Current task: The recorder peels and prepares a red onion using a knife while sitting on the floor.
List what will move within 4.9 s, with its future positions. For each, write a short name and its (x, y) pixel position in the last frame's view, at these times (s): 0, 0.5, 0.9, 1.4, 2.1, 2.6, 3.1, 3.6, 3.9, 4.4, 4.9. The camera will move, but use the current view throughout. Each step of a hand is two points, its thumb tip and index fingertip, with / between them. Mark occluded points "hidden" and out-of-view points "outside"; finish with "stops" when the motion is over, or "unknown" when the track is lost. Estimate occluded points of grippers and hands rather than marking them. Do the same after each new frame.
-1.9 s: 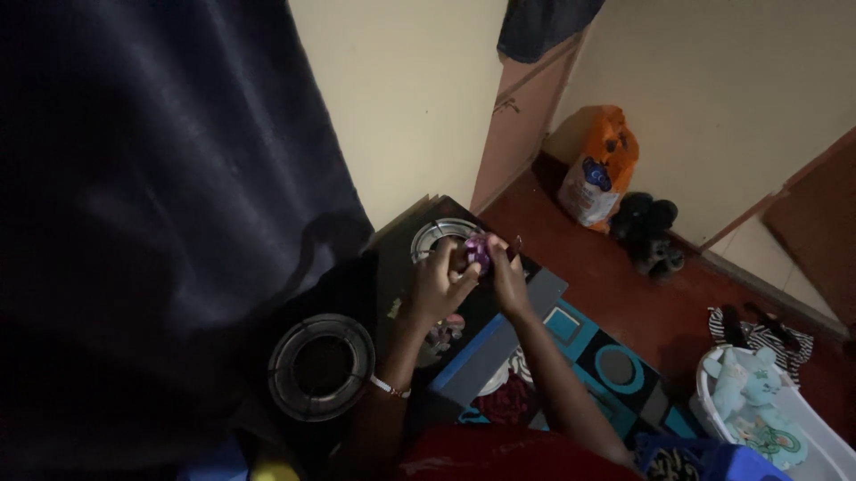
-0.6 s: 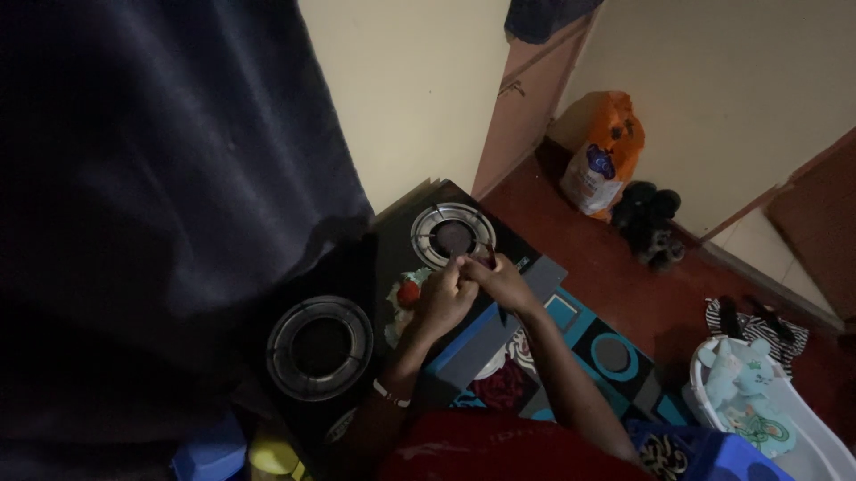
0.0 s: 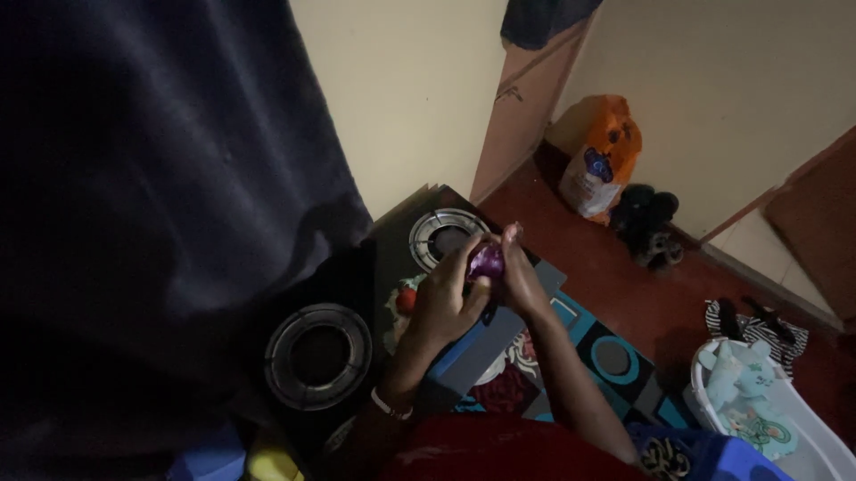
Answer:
red onion: (487, 261) (493, 261) (485, 255) (463, 258) (461, 258) (458, 256) (463, 256) (463, 263) (460, 262) stops
knife with blue handle: (504, 261) (531, 249) (533, 246) (525, 246) (493, 263) (488, 266) (484, 270) (484, 272) (484, 272) (483, 261) (479, 263)
left hand: (486, 276)/(476, 234) (490, 273)/(488, 235) (485, 276)/(464, 230) (488, 280)/(454, 231) (488, 284)/(465, 230) (483, 280)/(463, 231) (441, 248)/(467, 227) (458, 250)/(458, 253) (442, 246)/(454, 236) (427, 242)/(450, 233) (435, 248)/(444, 226)
right hand: (511, 230)/(476, 238) (522, 233)/(485, 238) (517, 233)/(482, 224) (520, 250)/(519, 244) (489, 271)/(477, 263) (484, 275)/(490, 284) (475, 285)/(493, 281) (470, 284)/(483, 270) (463, 289)/(474, 271) (468, 294)/(491, 263) (460, 290)/(484, 263)

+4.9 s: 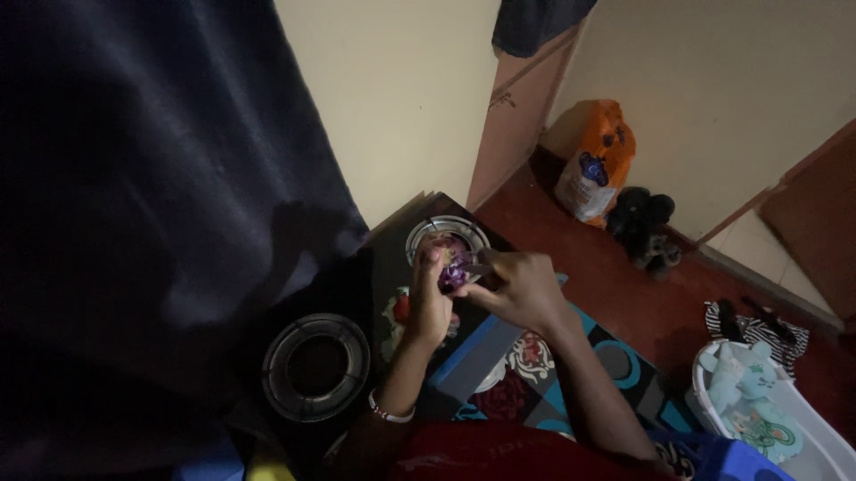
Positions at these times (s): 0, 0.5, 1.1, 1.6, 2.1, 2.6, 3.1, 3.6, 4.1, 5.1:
red onion: (453, 267) (443, 263) (423, 245) (442, 254) (448, 253) (455, 251) (462, 259) (466, 259) (459, 255) (436, 308)
knife with blue handle: (476, 269) (467, 274) (448, 278) (464, 253) (476, 231) (479, 255) (481, 263) (486, 256) (490, 243) (456, 353)
piece of onion peel: hidden hidden hidden hidden hidden hidden hidden (440, 252) (400, 247) hidden
left hand: (432, 255)/(440, 233) (414, 249)/(433, 236) (392, 238)/(431, 239) (415, 244)/(450, 264) (417, 249)/(429, 234) (456, 268)/(441, 241) (454, 272)/(451, 248) (437, 254)/(437, 239) (396, 246)/(417, 259) (419, 305)/(414, 295)
right hand: (458, 296)/(481, 268) (448, 286)/(464, 271) (434, 294)/(441, 271) (446, 267)/(445, 223) (469, 234)/(457, 238) (452, 253)/(447, 241) (457, 264)/(453, 245) (484, 255)/(457, 246) (473, 241)/(452, 251) (441, 284)/(429, 308)

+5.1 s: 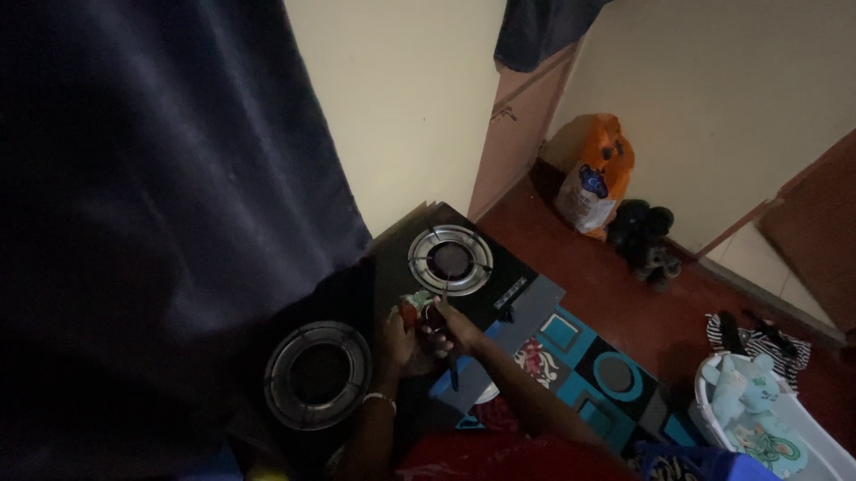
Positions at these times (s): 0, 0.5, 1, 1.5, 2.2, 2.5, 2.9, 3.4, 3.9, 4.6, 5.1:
red onion: (431, 318) (437, 282) (458, 267) (454, 267) (469, 278) (466, 274) (474, 279) (489, 272) (495, 272) (470, 273) (464, 283)
knife with blue handle: (451, 363) (458, 326) (468, 297) (481, 261) (496, 246) (494, 246) (501, 247) (507, 242) (504, 241) (461, 327) (443, 328)
left hand: (415, 315)/(410, 305) (442, 289)/(433, 266) (450, 277)/(452, 252) (444, 257)/(448, 248) (402, 285)/(399, 277) (401, 314)/(394, 297) (443, 283)/(443, 268) (487, 295)/(480, 273) (483, 297)/(476, 290) (444, 281)/(445, 269) (447, 289)/(440, 274)
right hand: (436, 295)/(424, 318) (454, 263)/(439, 274) (451, 270)/(452, 259) (471, 261)/(451, 248) (493, 237)/(459, 258) (488, 242)/(455, 262) (492, 242)/(463, 264) (506, 239)/(476, 259) (508, 233)/(479, 251) (494, 245)/(460, 264) (486, 257)/(459, 268)

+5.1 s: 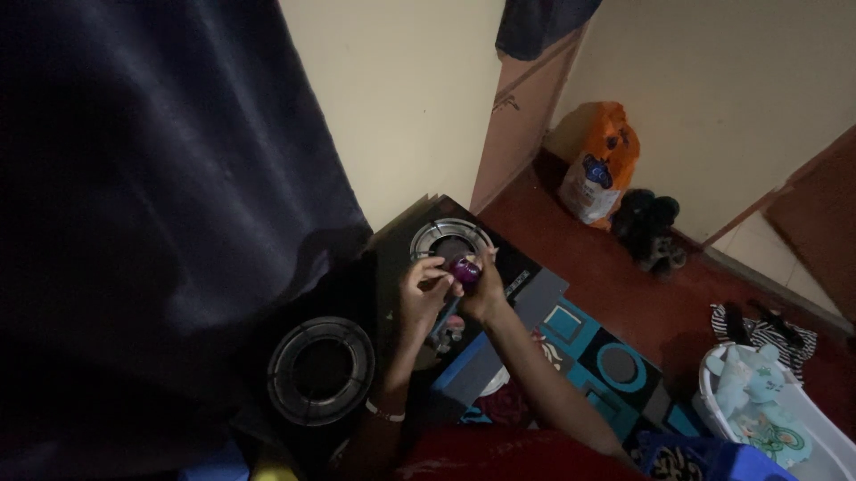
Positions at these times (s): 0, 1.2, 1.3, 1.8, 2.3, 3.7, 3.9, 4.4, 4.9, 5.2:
red onion: (467, 270) (454, 257) (455, 252) (445, 248) (421, 260) (421, 265) (421, 265) (420, 260) (418, 256) (415, 254)
knife with blue handle: (445, 315) (486, 265) (487, 263) (482, 269) (478, 242) (441, 256) stops
left hand: (450, 277)/(442, 262) (421, 282)/(429, 266) (419, 262)/(424, 244) (429, 259)/(434, 223) (386, 245)/(422, 237) (381, 227)/(426, 245) (398, 227)/(423, 244) (401, 231)/(425, 240) (382, 239)/(424, 242) (378, 249)/(417, 240)
right hand: (489, 245)/(461, 255) (461, 280)/(447, 233) (464, 278)/(448, 232) (457, 273)/(456, 211) (489, 241)/(477, 252) (442, 281)/(453, 271) (440, 280)/(454, 275) (440, 285)/(448, 277) (435, 274)/(436, 278) (442, 274)/(438, 274)

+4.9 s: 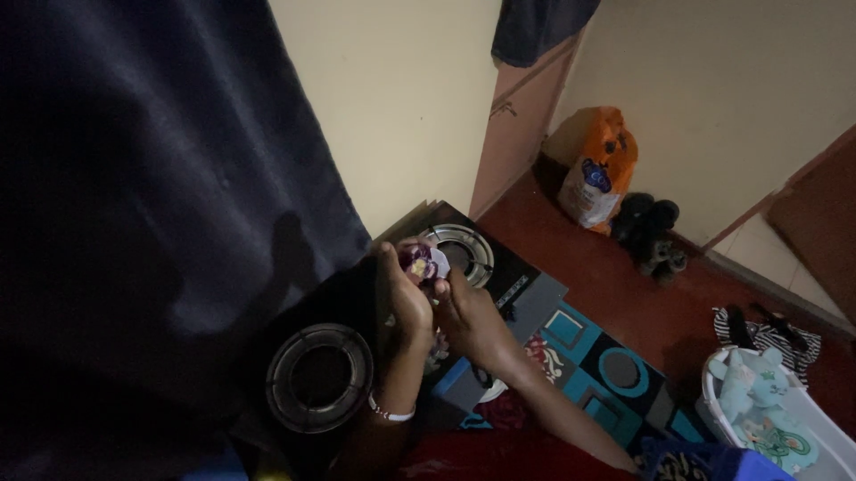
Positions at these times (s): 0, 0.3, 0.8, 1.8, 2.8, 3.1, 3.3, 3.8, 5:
red onion: (419, 263) (416, 261) (440, 267) (430, 248) (429, 264) (425, 263) (425, 264) (435, 257) (440, 250)
knife with blue handle: (440, 263) (440, 262) (453, 252) (455, 247) (452, 253) (448, 258) (449, 255) (461, 249) (468, 245)
left hand: (383, 246)/(425, 249) (379, 256)/(418, 247) (426, 237)/(445, 253) (389, 235)/(429, 231) (405, 243)/(428, 243) (396, 246)/(425, 248) (388, 252)/(427, 247) (402, 250)/(440, 239) (415, 264)/(433, 232)
right hand: (436, 281)/(437, 285) (443, 281)/(439, 281) (460, 268)/(453, 285) (452, 267)/(453, 268) (452, 271)/(457, 281) (449, 275)/(446, 288) (448, 275)/(445, 285) (458, 265)/(458, 273) (469, 261)/(462, 281)

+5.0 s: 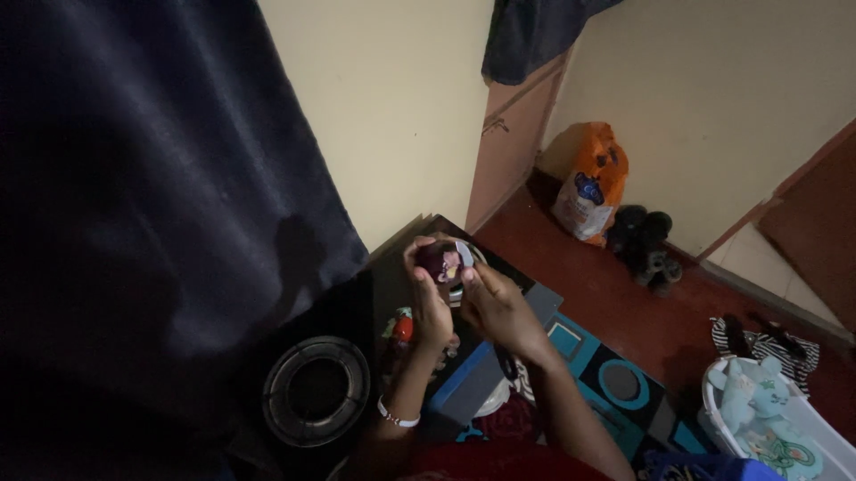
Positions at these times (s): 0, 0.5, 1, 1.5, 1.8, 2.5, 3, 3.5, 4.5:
red onion: (437, 261) (428, 258) (398, 254) (403, 258) (412, 256) (428, 274) (432, 274) (430, 274) (426, 264)
knife with blue handle: (465, 255) (456, 271) (438, 285) (432, 323) (446, 245) (447, 259) (451, 267) (444, 266) (441, 263)
left hand: (413, 274)/(431, 243) (395, 259)/(428, 240) (367, 251)/(395, 237) (380, 254)/(408, 238) (380, 249)/(404, 234) (404, 240)/(428, 250) (400, 238)/(442, 252) (403, 231)/(428, 253) (406, 242)/(427, 247)
right hand: (466, 271)/(460, 291) (460, 288)/(460, 286) (442, 293)/(441, 298) (421, 341)/(411, 337) (449, 262)/(444, 269) (456, 280)/(453, 299) (457, 280)/(458, 288) (452, 280)/(457, 277) (442, 286)/(447, 282)

